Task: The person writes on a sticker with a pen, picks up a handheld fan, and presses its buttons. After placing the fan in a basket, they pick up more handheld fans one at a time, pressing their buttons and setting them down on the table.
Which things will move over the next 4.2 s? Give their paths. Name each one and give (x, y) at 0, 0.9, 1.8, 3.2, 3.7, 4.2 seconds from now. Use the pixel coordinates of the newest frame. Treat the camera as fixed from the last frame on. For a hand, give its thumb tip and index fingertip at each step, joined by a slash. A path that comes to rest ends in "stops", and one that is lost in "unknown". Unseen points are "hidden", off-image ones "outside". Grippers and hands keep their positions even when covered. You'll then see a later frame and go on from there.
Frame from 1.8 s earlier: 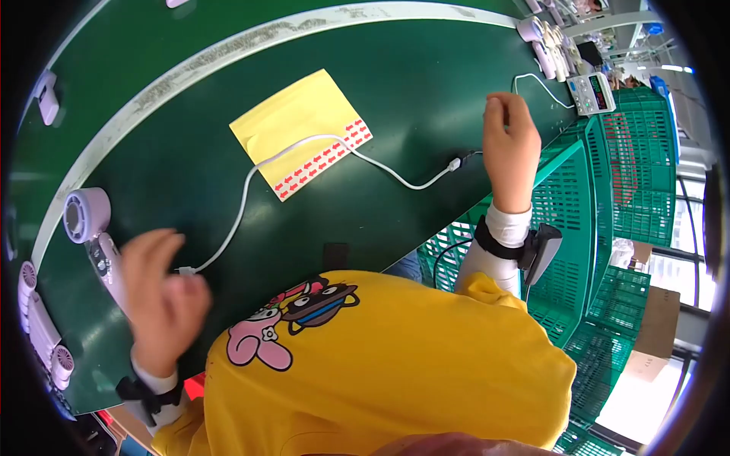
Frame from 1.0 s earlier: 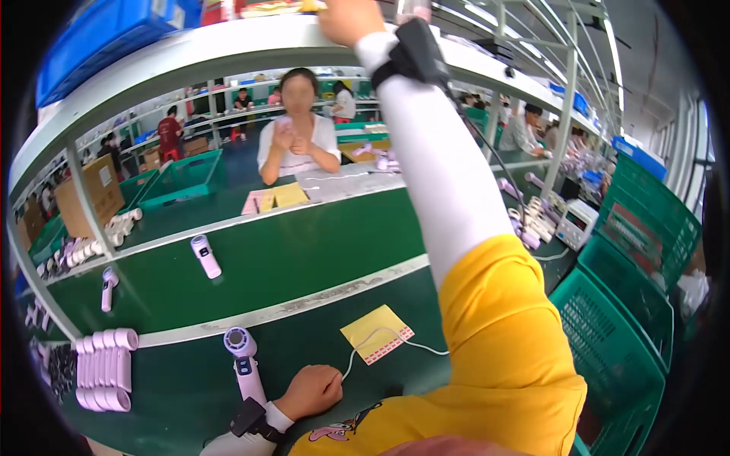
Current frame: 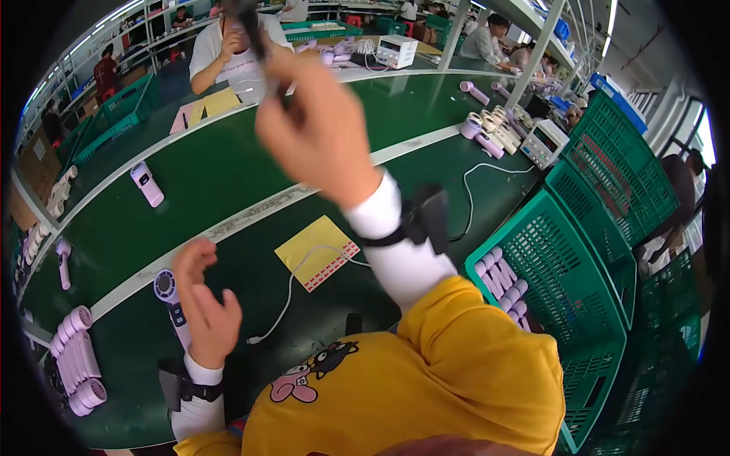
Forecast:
black pen: (258, 46) (330, 214) (316, 209) (318, 250) (315, 255) (314, 257)
yellow sticker sheet: (317, 252) (317, 252) (308, 276) (286, 294) stops
left hand: (229, 283)/(213, 253) (330, 309)/(320, 272) (331, 329)/(336, 304) (310, 328)/(307, 309) stops
right hand: (286, 97)/(283, 79) (313, 207)/(302, 221) (290, 216)/(298, 219) (300, 265)/(312, 255) (299, 271)/(308, 260) (298, 270)/(306, 262)

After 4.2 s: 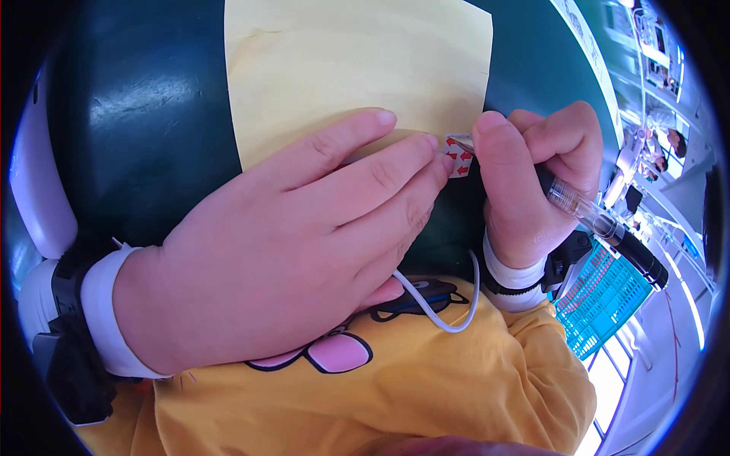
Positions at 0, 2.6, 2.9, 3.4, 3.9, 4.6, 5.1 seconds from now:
black pen: (567, 198) (562, 204) (568, 196) (573, 197) (586, 194) (576, 187) (581, 185)
right hand: (479, 121)/(533, 159) (474, 127)/(527, 164) (483, 124)/(537, 161) (487, 124)/(537, 159) (487, 130)/(531, 166) (496, 116)/(545, 150) (512, 115)/(555, 146)

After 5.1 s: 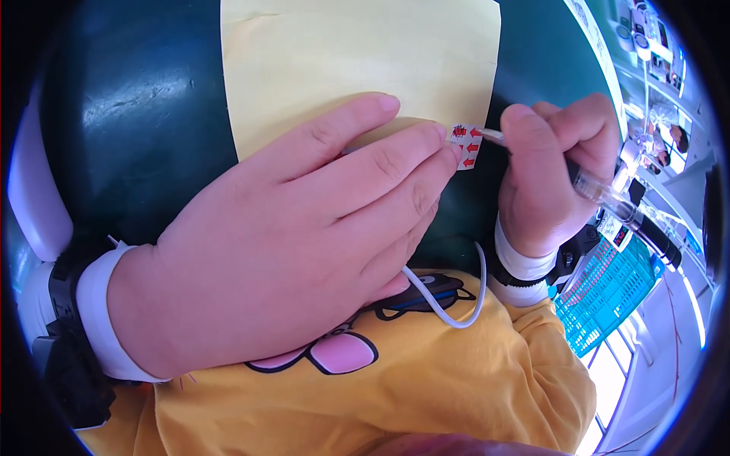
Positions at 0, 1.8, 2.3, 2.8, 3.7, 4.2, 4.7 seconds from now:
black pen: (587, 186) (583, 187) (504, 110) stops
right hand: (514, 109)/(561, 144) (502, 113)/(542, 137) (534, 108)/(572, 58) (467, 147)/(491, 61) (515, 151)/(506, 78) (504, 144)/(499, 76) (473, 147)/(481, 76)

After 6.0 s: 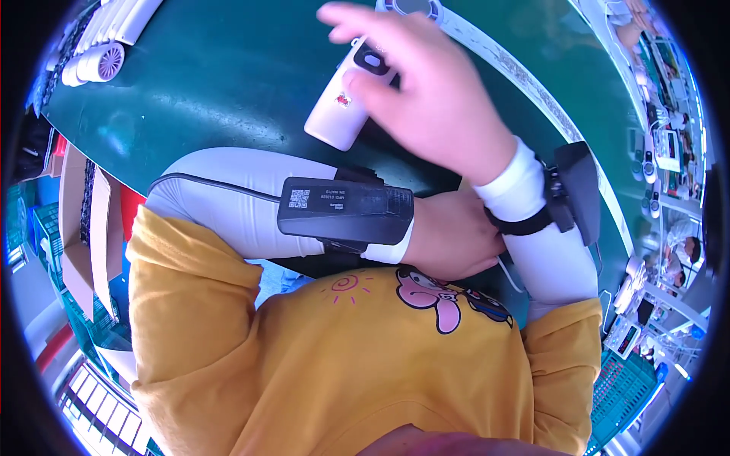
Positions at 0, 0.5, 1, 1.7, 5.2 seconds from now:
lilac handheld fan: (365, 71) (429, 52) (518, 127) (623, 290) hidden
left hand: (482, 258)/(489, 240) (423, 85)/(430, 37) (512, 139)/(511, 108) (588, 294)/(608, 252) unknown
right hand: (360, 64)/(333, 29) (560, 123)/(559, 113) (598, 194)/(586, 191) (616, 299)/(587, 263) (533, 373)/(531, 373)

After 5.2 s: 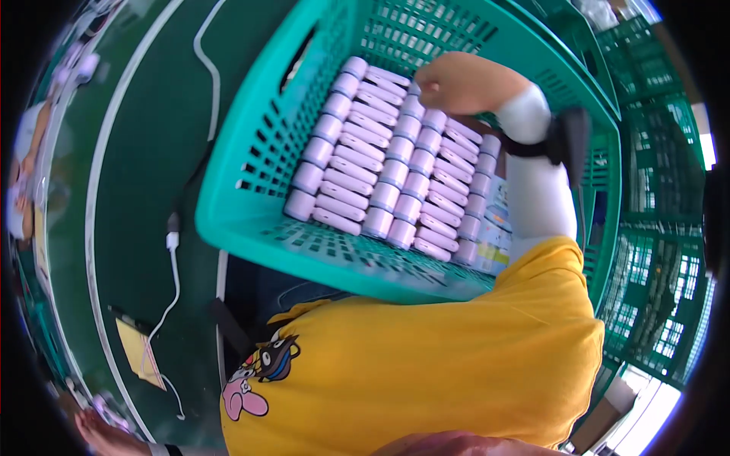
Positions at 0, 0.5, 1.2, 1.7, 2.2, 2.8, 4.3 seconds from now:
lilac handheld fan: hidden hidden (101, 394) (104, 387) (112, 396) (111, 391) (106, 336)
lilac handheld fan: hidden hidden (124, 430) (124, 430) (118, 418) (116, 411) (108, 407)
left hand: (90, 418)/(80, 411) (131, 393)/(125, 389) (113, 397)/(115, 405) (112, 392)/(122, 398) (121, 406)/(120, 412) (119, 397)/(119, 398) (132, 413)/(116, 401)
right hand: (433, 97)/(440, 95) (60, 353)/(58, 337) (84, 270)/(87, 267) (85, 245)/(92, 241) (84, 199)/(94, 196) (74, 230)/(84, 234) (114, 351)/(110, 343)

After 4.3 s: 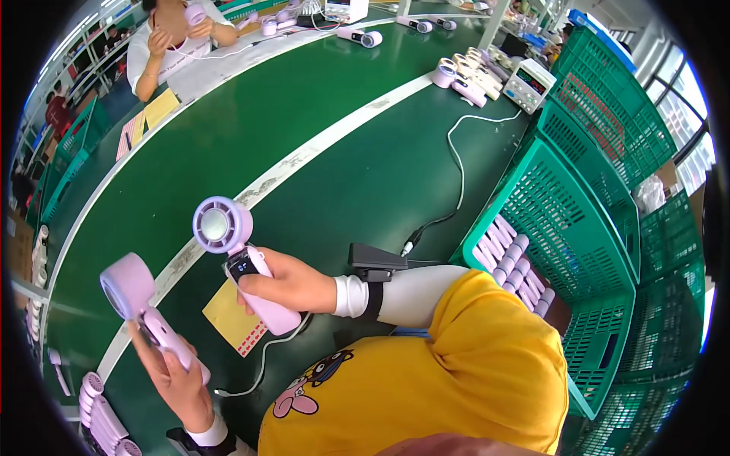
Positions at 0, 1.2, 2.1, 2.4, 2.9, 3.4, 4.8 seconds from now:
white USB cable: (291, 336) (291, 336) (291, 336) (291, 336) (291, 336) (291, 336) (293, 316)
lilac handheld fan: (243, 264) (221, 314) (219, 317) (219, 318) (220, 319) (221, 319) (173, 352)
lilac handheld fan: (153, 321) (203, 340) (206, 337) (202, 338) (203, 337) (205, 339) (128, 382)
left hand: (173, 352)/(150, 322) (248, 356)/(229, 323) (253, 357)/(222, 318) (251, 359)/(222, 322) (253, 357)/(223, 320) (255, 359)/(224, 322) (123, 369)/(135, 350)
right hand: (246, 284)/(235, 273) (266, 319)/(244, 297) stops

